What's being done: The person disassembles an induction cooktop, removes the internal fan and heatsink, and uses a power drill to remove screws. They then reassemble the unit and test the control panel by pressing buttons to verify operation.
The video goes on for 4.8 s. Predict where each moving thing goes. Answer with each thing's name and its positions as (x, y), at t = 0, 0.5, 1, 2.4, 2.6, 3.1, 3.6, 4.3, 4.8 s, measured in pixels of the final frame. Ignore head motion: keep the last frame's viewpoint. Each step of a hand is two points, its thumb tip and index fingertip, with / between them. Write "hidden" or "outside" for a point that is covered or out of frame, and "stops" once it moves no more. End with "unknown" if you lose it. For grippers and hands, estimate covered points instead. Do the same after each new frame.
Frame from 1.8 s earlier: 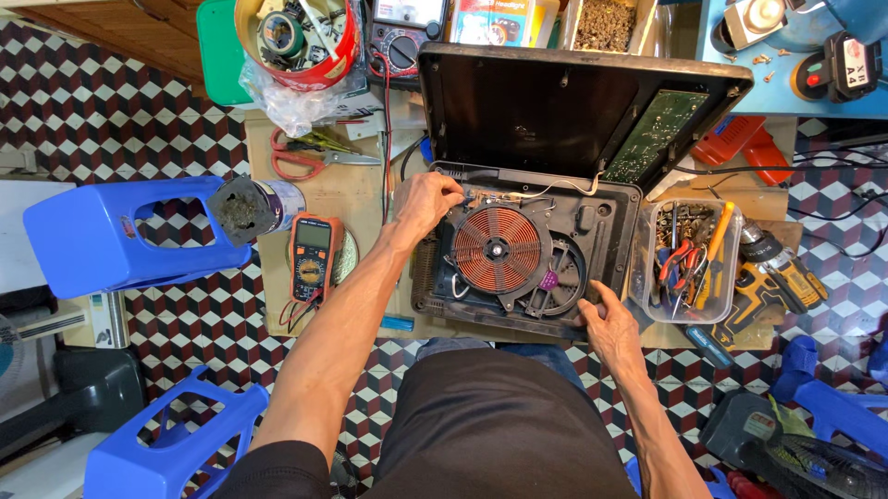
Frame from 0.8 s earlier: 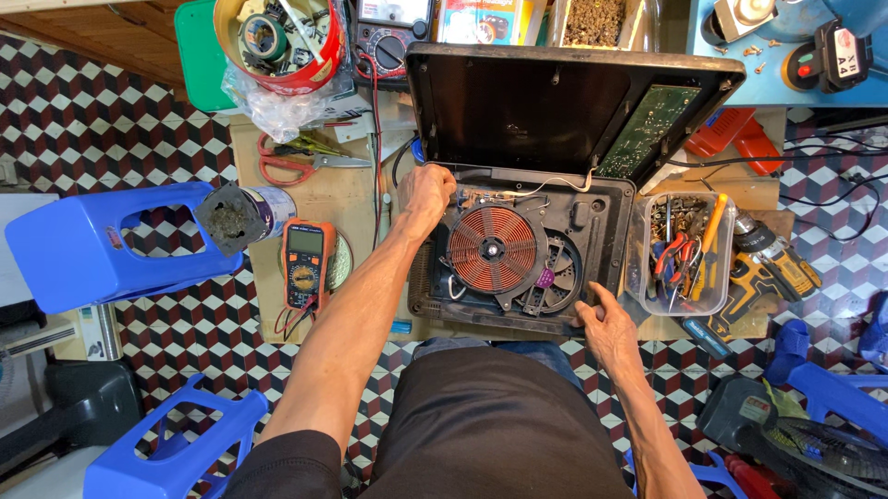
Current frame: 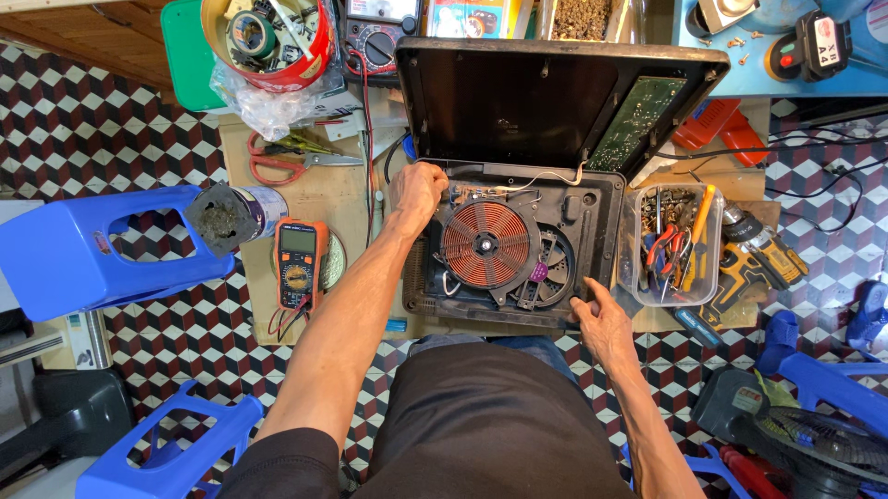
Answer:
left hand: (445, 183)/(443, 181) (426, 225)/(420, 222) (436, 226)/(420, 244) (399, 314)/(391, 306) (409, 330)/(398, 314) (407, 342)/(399, 317) (411, 348)/(402, 319) stops
right hand: (576, 301)/(589, 279) (559, 312)/(569, 289) (559, 321)/(570, 297) (551, 326)/(553, 293) (564, 320)/(567, 290) (568, 334)/(565, 325) (555, 326)/(558, 307) (551, 328)/(561, 307) (555, 330)/(561, 342)

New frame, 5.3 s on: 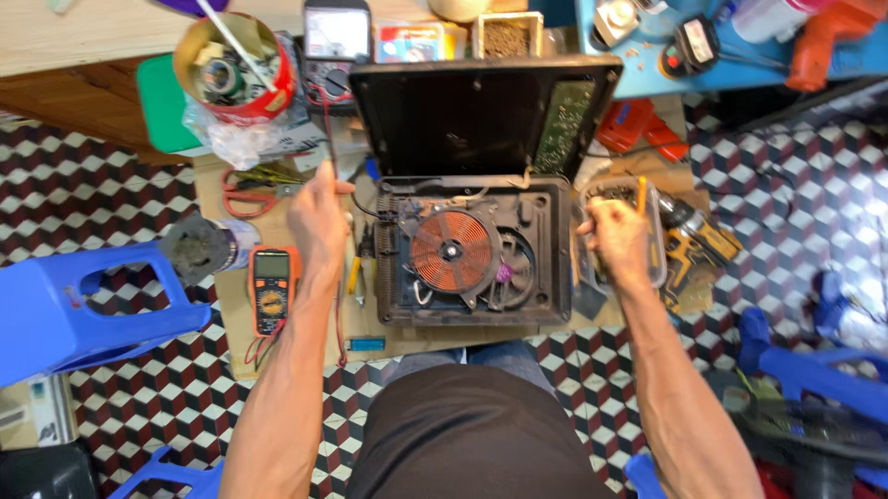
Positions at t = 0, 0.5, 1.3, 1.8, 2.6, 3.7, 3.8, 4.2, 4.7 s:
black glass cooktop top cover with control panel: (483, 119) (489, 94) (474, 141) (473, 172) (472, 166) (466, 252) (464, 257) (459, 252) (462, 242)
left hand: (323, 169)/(347, 191) (333, 61)/(363, 74) (334, 127)/(343, 129) (360, 159)/(350, 162) (343, 168)/(343, 175) (363, 276)/(365, 257) (367, 285)/(369, 261) (361, 263)/(348, 250) (370, 250)/(359, 241)
right hand: (596, 202)/(587, 212) (605, 90)/(591, 103) (585, 116)/(573, 122) (565, 142)/(558, 152) (577, 129)/(570, 142) (577, 236)/(566, 227) (572, 251)/(570, 236) (551, 253)/(561, 243) (542, 235)/(551, 229)

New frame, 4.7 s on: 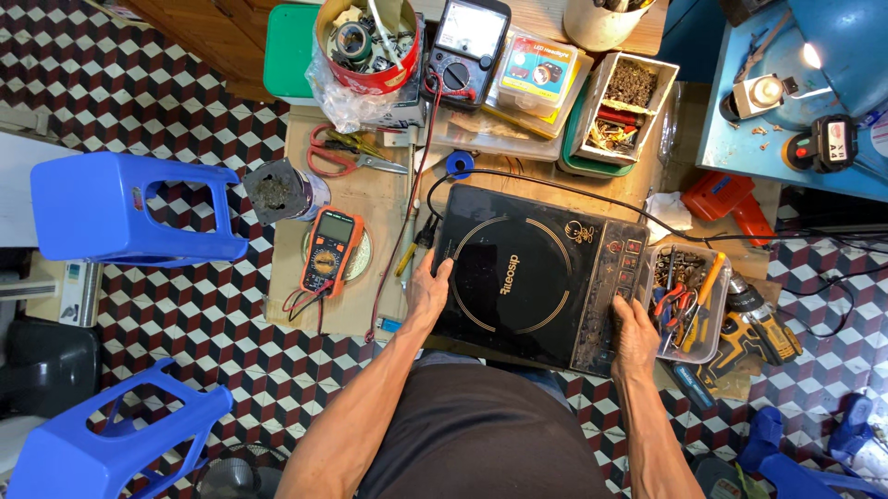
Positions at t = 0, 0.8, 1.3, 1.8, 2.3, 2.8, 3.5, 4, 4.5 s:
black glass cooktop top cover with control panel: (534, 280) (535, 283) (539, 280) (535, 287) (530, 297) (536, 285) (543, 273) (534, 277) (517, 295)
left hand: (448, 262)/(438, 249) (456, 227)/(449, 229) (464, 217)/(454, 233) (439, 295)/(438, 301) (432, 293)/(432, 297) (480, 179)/(472, 175) (492, 174)/(484, 189) (473, 182)/(467, 188) (478, 190)/(470, 198)
right hand: (619, 300)/(626, 295) (634, 321)/(623, 315) (634, 313)/(623, 314) (619, 353)/(610, 347) (606, 369)/(598, 364) (642, 280)/(623, 277) (651, 242)/(635, 245) (638, 245)/(623, 250) (597, 344)/(585, 342)

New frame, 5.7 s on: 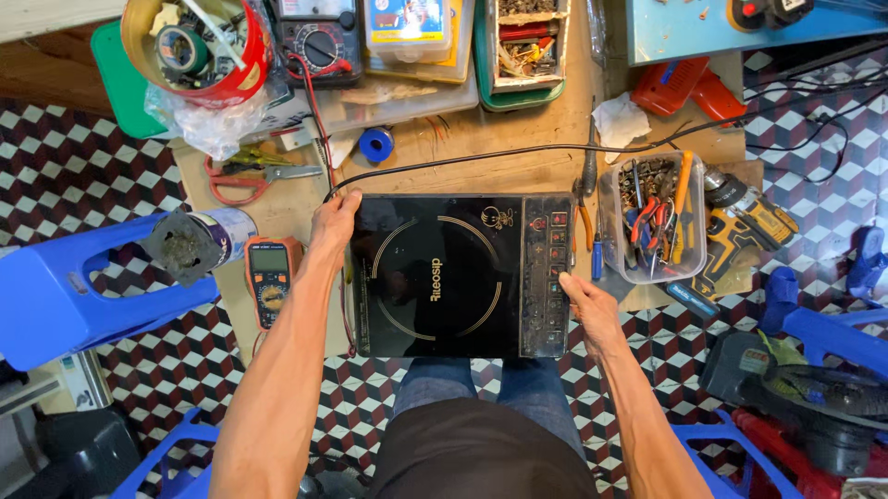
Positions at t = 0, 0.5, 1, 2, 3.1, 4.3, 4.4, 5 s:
black glass cooktop top cover with control panel: (461, 276) (465, 270) (463, 261) (471, 260) (451, 273) stops
square gray metal plate: (180, 247) (180, 247) (180, 247) (180, 247) (188, 285) (431, 275) (429, 277) (421, 271)
left hand: (360, 188)/(361, 199) (330, 224)/(335, 214) (354, 288)/(365, 283) (316, 326)/(298, 319) (222, 295)/(125, 306) (450, 311)/(396, 287) (448, 311)/(391, 287) (431, 359)/(454, 357)
right hand: (567, 279)/(559, 278) (569, 271)/(555, 271) (570, 258)/(556, 254) (572, 263)/(562, 270) (573, 348)/(581, 332) (639, 337)/(644, 320) (633, 336)/(639, 318) (599, 241)/(581, 213)

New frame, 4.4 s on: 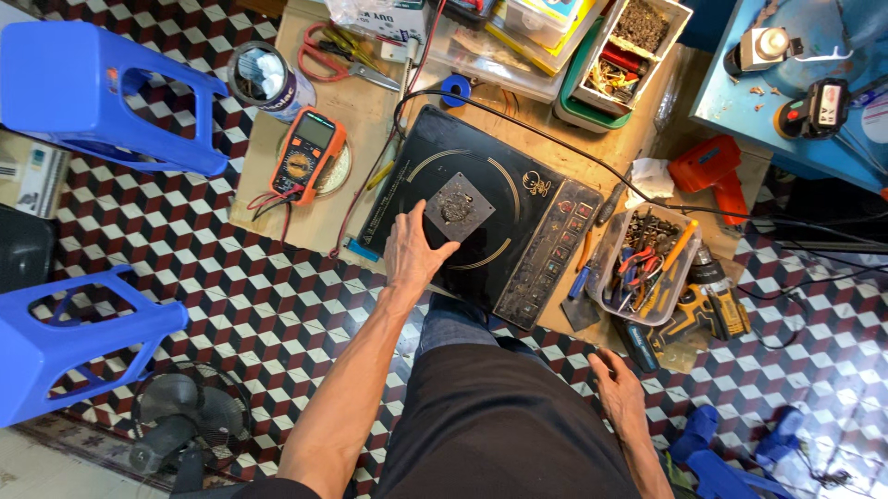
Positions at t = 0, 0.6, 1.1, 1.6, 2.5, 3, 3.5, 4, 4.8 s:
black glass cooktop top cover with control panel: (479, 218) (479, 218) (471, 197) stops
square gray metal plate: (458, 207) (456, 188) stops
left hand: (455, 247)/(420, 199) (414, 287)/(431, 300) (476, 286)/(480, 283) (483, 283)/(486, 281) (478, 278)/(481, 278) (485, 283)/(486, 281) (485, 282)/(487, 282) (485, 281)/(487, 283) (484, 274)/(489, 279)
right hand: (592, 357)/(600, 350) (612, 247)/(608, 217) (574, 163)/(564, 161) (591, 190)/(582, 170) (598, 206)/(562, 183) (611, 219)/(590, 188) (600, 245)/(582, 220) (603, 242)/(590, 226) (604, 243)/(591, 229)

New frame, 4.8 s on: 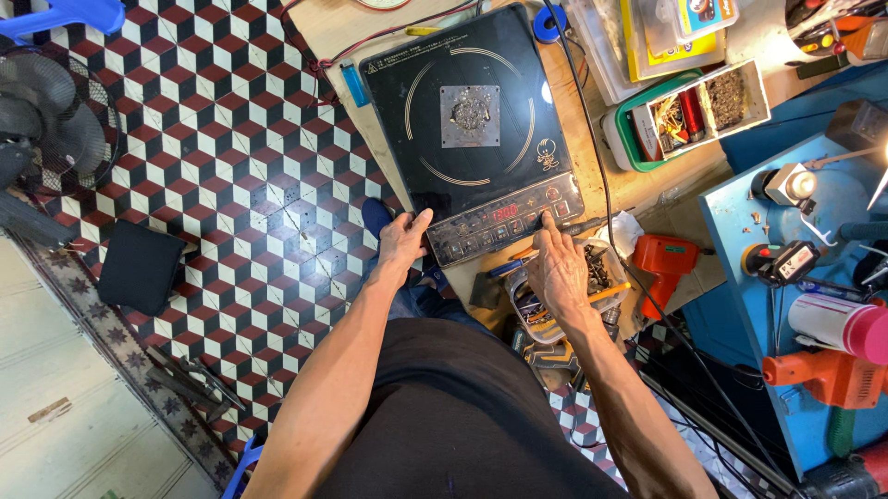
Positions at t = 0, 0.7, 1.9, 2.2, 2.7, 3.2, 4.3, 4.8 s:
left hand: (427, 212)/(427, 222) (430, 211)/(429, 222) (431, 212)/(428, 222) (419, 195)/(417, 199) (413, 174)/(411, 183) stops
right hand: (538, 264)/(539, 245) (484, 276)/(479, 254) (480, 267)/(475, 253) (573, 169)/(586, 160) (544, 121)/(551, 130) (546, 156)/(557, 145) (467, 267)/(467, 251) (469, 266)/(471, 249)

